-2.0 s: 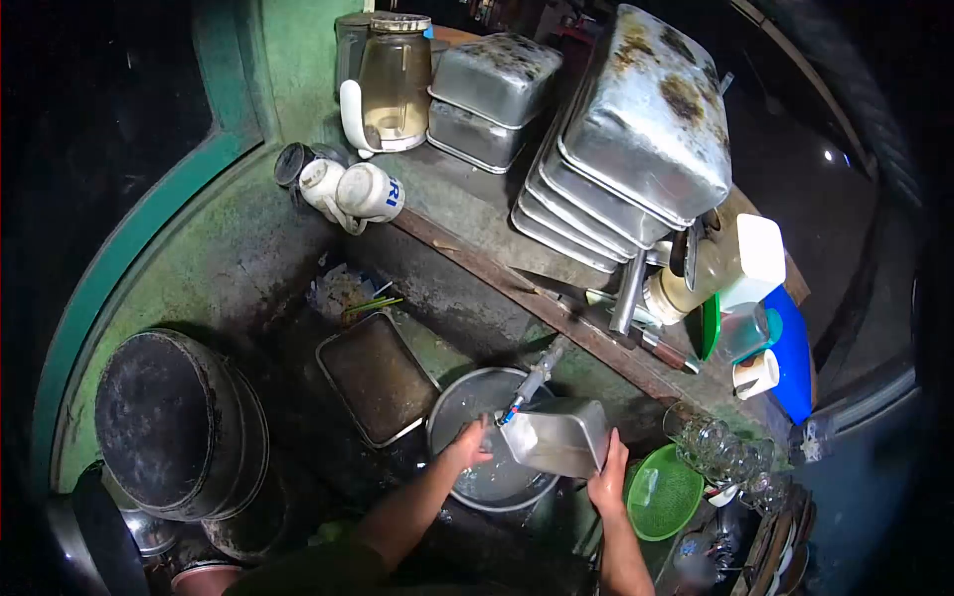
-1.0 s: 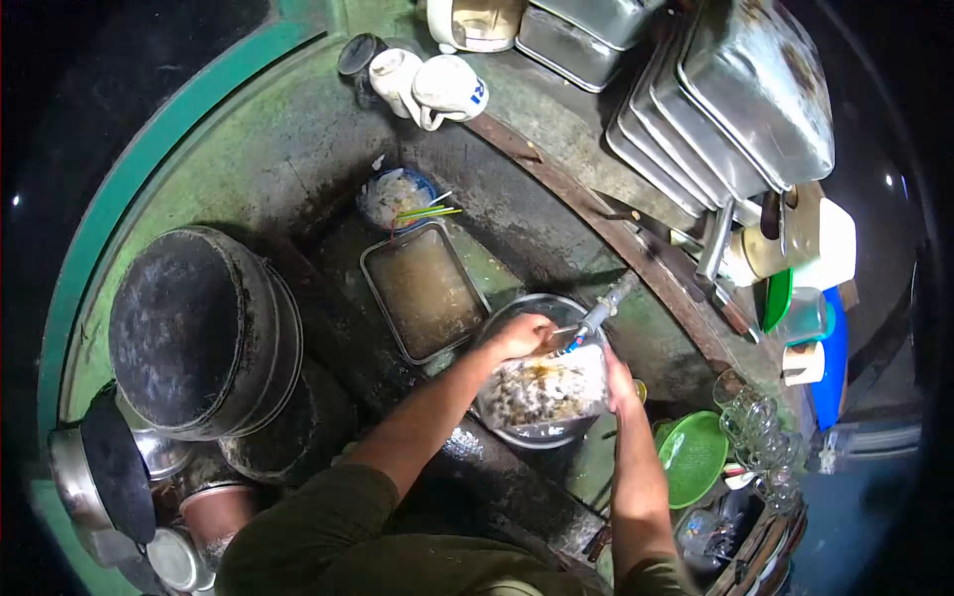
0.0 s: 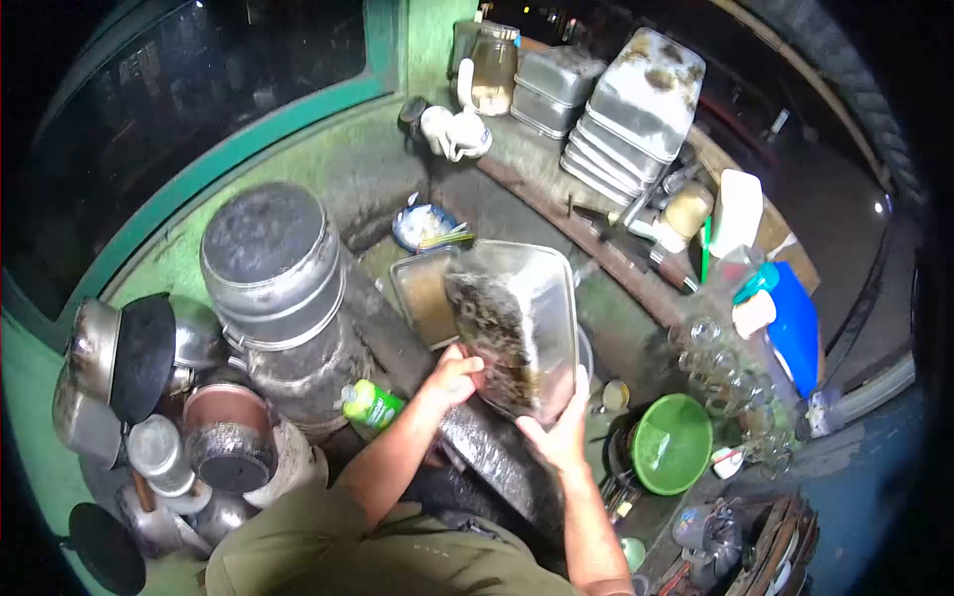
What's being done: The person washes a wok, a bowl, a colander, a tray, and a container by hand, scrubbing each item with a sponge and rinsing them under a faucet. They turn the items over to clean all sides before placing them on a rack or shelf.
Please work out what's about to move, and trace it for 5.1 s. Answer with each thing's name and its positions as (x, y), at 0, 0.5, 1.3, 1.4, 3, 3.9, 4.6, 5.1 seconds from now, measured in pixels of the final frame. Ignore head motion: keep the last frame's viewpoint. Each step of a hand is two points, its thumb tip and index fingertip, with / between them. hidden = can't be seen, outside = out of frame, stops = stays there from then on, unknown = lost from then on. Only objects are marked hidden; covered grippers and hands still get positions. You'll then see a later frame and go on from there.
stained deep metal container: (511, 328) (542, 48) (542, 95) stops
rectangular steel tray: (425, 295) (425, 295) (425, 295) (425, 295) (425, 295) (438, 291) (433, 285) (432, 265)
left hand: (479, 362)/(493, 342) (436, 170)/(439, 156) (434, 294)/(433, 292) (429, 292)/(425, 289) (527, 111)/(540, 95) (408, 282)/(395, 275) (406, 281)/(401, 281) (403, 274)/(395, 264)
right hand: (522, 419)/(584, 369) (547, 67)/(541, 82) (470, 209)/(470, 216) (457, 269)/(456, 278) (447, 343)/(446, 349) (444, 327)/(444, 330) (444, 322)/(448, 314) (458, 295)/(461, 288)

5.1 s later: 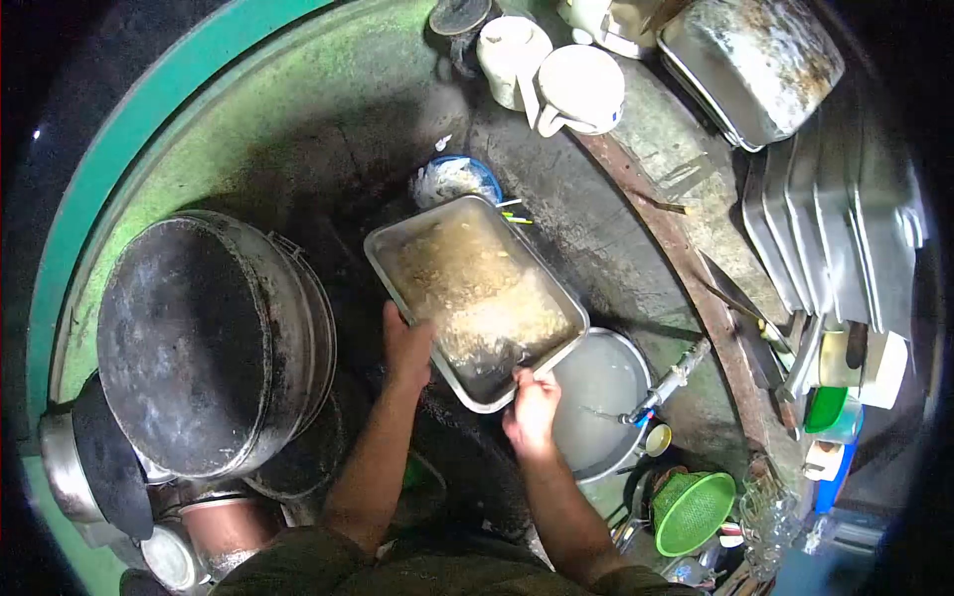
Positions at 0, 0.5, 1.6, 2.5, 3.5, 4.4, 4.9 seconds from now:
rectangular steel tray: (475, 301) (479, 274) (534, 417) (587, 437) (632, 488) (577, 546) (542, 565)
worn scrubbing sponge: hidden hidden hidden hidden outside (608, 585) outside
left hand: (430, 325)/(416, 299) (423, 264)/(406, 251) (412, 329)/(436, 339) (549, 405)/(551, 406) (613, 586)/(627, 567) (507, 594)/(521, 578) outside/(495, 569)
right hand: (516, 370)/(522, 362) (525, 312)/(550, 316) (581, 484)/(585, 485) (604, 505)/(631, 486) (621, 485)/(625, 480) (603, 581)/(608, 573) (610, 593)/(615, 584)

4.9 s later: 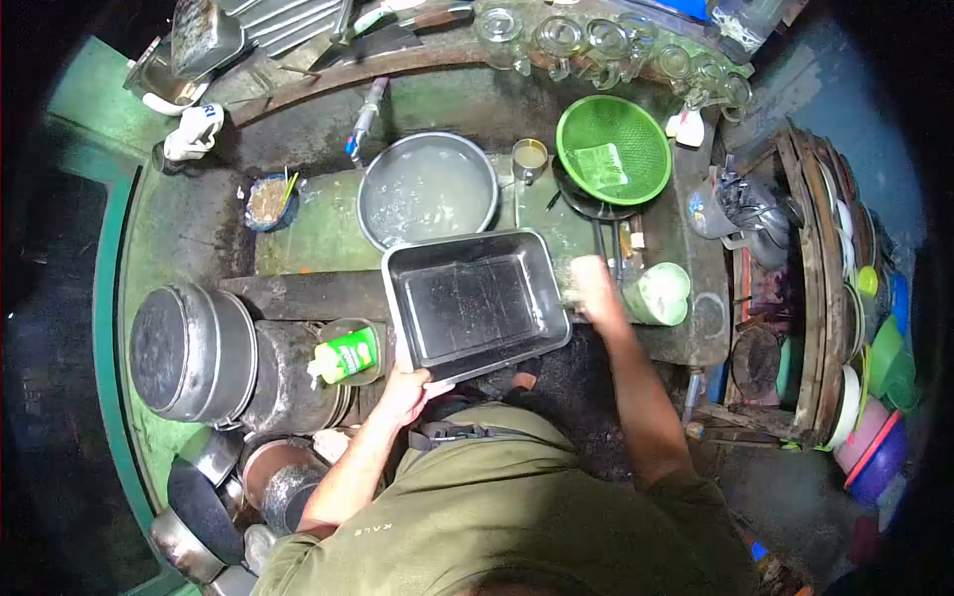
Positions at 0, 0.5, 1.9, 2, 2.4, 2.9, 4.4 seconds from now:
rectangular steel tray: (477, 304) (452, 312) (470, 219) (480, 223) (470, 216) (461, 236) (512, 215)
worn scrubbing sponge: (571, 288) (492, 304) (498, 331) (482, 338) (472, 320) (435, 313) (581, 190)
left hand: (432, 378)/(423, 335) (424, 383)/(415, 344) (481, 297)/(458, 262) (475, 311)/(459, 270) (412, 292)/(420, 274) (415, 295)/(418, 272) (432, 201)/(438, 200)
right hand: (579, 268)/(582, 259) (476, 289)/(482, 290) (510, 332)/(496, 321) (499, 330)/(482, 319) (490, 335)/(468, 308) (472, 323)/(456, 302) (580, 218)/(577, 190)

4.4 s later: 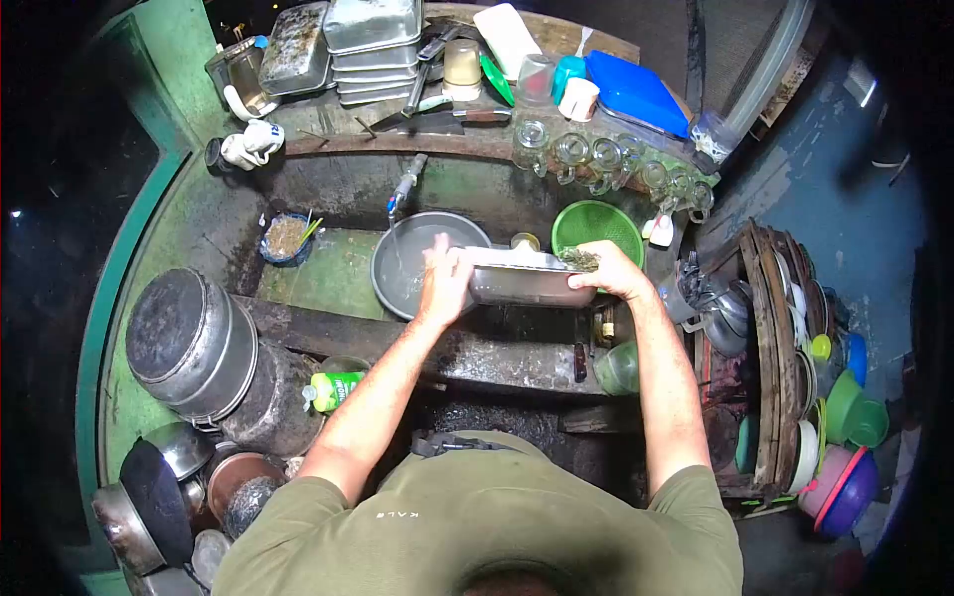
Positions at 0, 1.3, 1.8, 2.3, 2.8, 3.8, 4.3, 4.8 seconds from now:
rectangular steel tray: (522, 277) (490, 305) (478, 307) (487, 289) (493, 295) (492, 278) (518, 280) (468, 252)
worn scrubbing sponge: (577, 259) (567, 261) (540, 282) (601, 254) (595, 264) (537, 281) (602, 347) (614, 346)
left hand: (465, 257)/(466, 260) (416, 266)/(423, 294) (418, 282)/(423, 291) (387, 271)/(396, 286) (410, 251)/(420, 282) (447, 294)/(456, 302) (507, 304)/(504, 304) (491, 246)/(490, 244)
right hand: (571, 284)/(571, 264) (548, 250)/(550, 244) (519, 270)/(521, 258) (574, 240)/(573, 236) (565, 251)/(564, 239) (528, 273)/(533, 260) (592, 331)/(592, 324) (489, 310)/(512, 254)

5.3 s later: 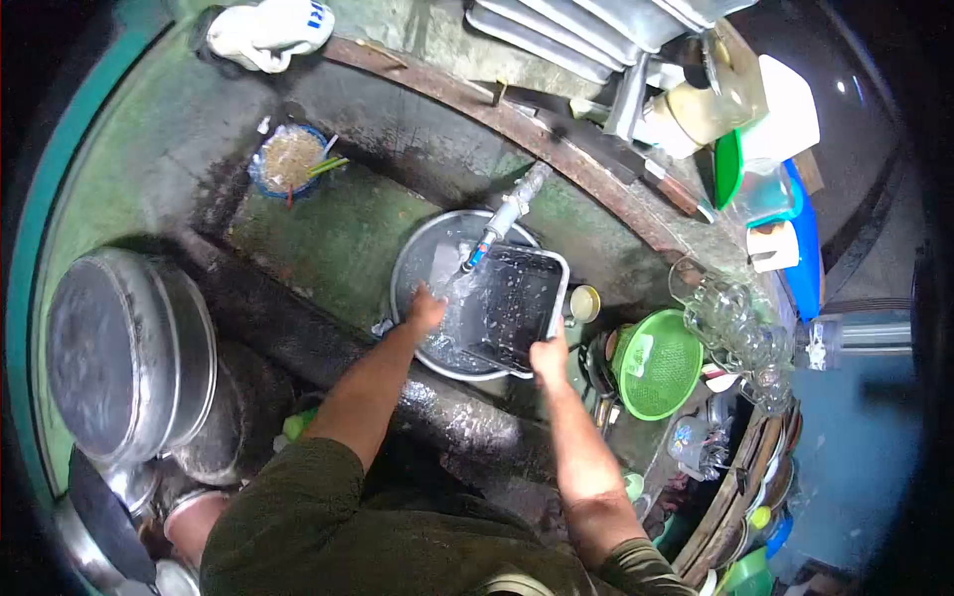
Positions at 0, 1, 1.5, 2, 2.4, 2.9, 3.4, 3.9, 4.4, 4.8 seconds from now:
rectangular steel tray: (504, 308) (519, 339) (558, 355) (567, 352) (490, 311) (396, 278) (543, 316) (473, 305) (411, 297) (461, 311)
left hand: (445, 298)/(426, 282) (459, 358)/(463, 307) (528, 391)/(549, 321) (498, 412)/(520, 358) (425, 342)/(426, 297) (343, 320)/(322, 261) (456, 275)/(463, 285) (396, 263)/(413, 269) (312, 310)/(340, 294) (351, 306)/(370, 302)
right hand: (539, 346)/(553, 312) (516, 333)/(539, 310) (548, 371)/(550, 364) (583, 352)/(587, 350) (519, 325)/(545, 298) (430, 301)/(435, 259) (600, 358)/(609, 334) (513, 380)/(524, 336) (393, 252)/(400, 232) (568, 302)/(542, 296)

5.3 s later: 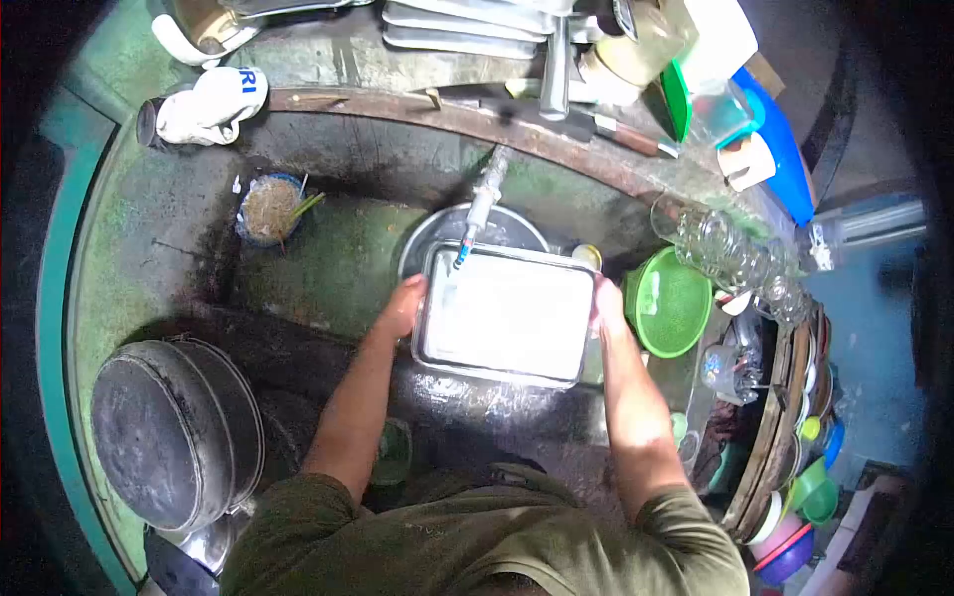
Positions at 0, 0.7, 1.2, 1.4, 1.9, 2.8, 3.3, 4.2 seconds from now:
rectangular steel tray: (508, 314) (393, 278) (525, 293) (559, 314) (482, 334) (604, 379) (883, 308) (811, 181)
left hand: (426, 276)/(440, 281) (296, 288)/(311, 286) (447, 272)/(459, 272) (462, 266)/(477, 277) (383, 318)/(392, 292) (579, 457)/(576, 437) (638, 516)/(632, 448) (469, 433)/(475, 414)
right hand: (595, 273)/(581, 274) (472, 245)/(464, 251) (607, 284)/(598, 285) (638, 316)/(630, 323) (574, 388)/(569, 383) (692, 443)/(675, 438) (844, 408)/(843, 380) (854, 248)/(849, 233)

